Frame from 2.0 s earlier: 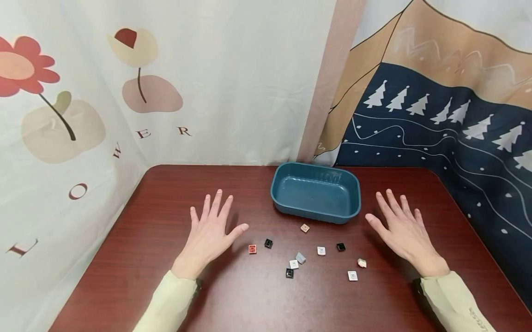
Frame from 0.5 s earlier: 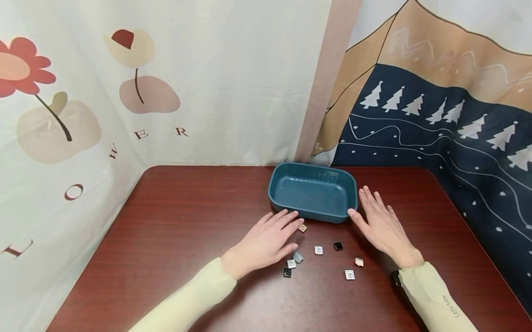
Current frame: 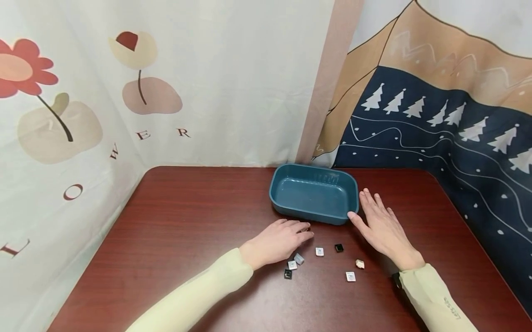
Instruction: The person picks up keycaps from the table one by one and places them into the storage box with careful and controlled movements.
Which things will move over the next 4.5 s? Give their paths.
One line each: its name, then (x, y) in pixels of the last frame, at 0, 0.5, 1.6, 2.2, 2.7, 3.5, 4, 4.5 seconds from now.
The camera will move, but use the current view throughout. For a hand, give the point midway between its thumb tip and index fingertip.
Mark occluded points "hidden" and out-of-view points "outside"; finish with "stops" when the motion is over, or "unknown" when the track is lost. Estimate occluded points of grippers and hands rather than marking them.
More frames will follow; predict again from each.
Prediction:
left hand: (298, 239) (297, 238) (296, 218) (298, 201) (295, 195) (278, 190) (252, 201) (243, 221)

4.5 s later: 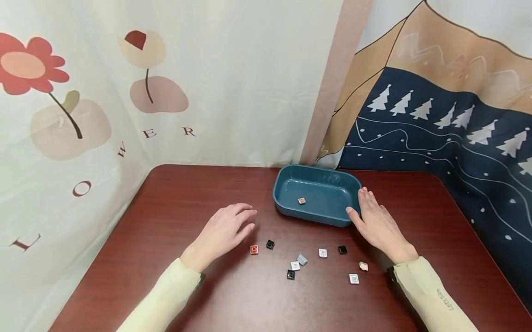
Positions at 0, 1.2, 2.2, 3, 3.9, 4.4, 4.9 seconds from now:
left hand: (247, 219) (271, 251) (268, 245) (289, 224) (290, 200) stops

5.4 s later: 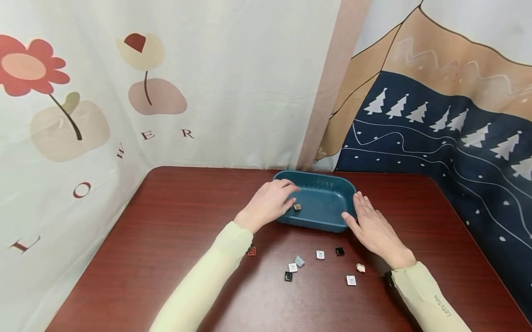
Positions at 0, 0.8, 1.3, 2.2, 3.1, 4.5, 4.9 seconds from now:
left hand: (290, 196) (266, 207) (255, 222) (257, 251) (246, 253) (279, 227) (290, 218)

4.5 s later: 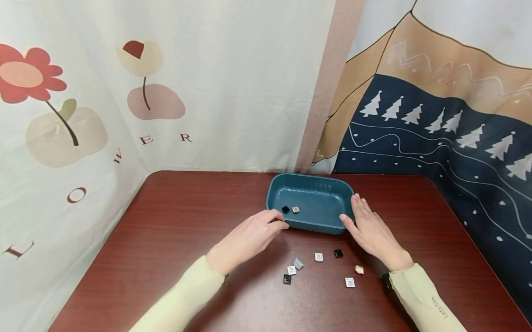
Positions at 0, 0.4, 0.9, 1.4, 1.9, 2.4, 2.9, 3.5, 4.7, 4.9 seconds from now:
red keycap: hidden hidden hidden hidden (306, 208) (302, 212) (298, 216) stops
left hand: (277, 230) (287, 220) (301, 213) (306, 211) (305, 212) (307, 208) (288, 196) (267, 204) unknown

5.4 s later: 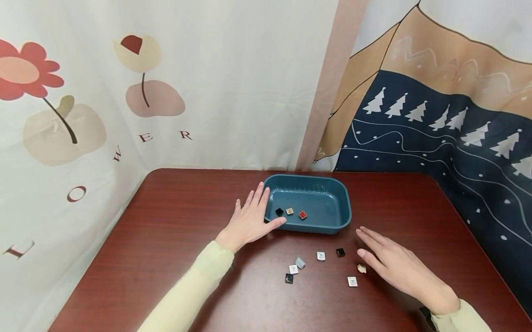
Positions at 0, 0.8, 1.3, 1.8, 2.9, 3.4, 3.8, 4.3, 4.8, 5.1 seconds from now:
beige keycap: (362, 268) (362, 268) (363, 270) (361, 244) (332, 208) (327, 210) (323, 212) (318, 214) stops
right hand: (351, 243) (351, 275) (353, 275) (349, 248) (321, 212) (311, 208) (309, 207) (314, 206) (324, 218) (324, 231)

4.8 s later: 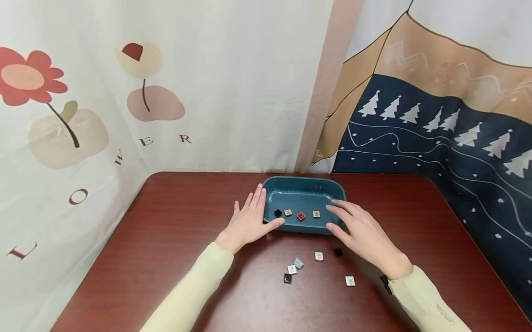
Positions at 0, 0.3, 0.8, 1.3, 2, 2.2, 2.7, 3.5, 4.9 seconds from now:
white keycap: (350, 281) (350, 281) (350, 281) (350, 281) (350, 281) (350, 281) (351, 281) (342, 243) hidden
right hand: (321, 218) (321, 231) (324, 254) (327, 276) (335, 287) (337, 288) (339, 287) (328, 243) (305, 203)

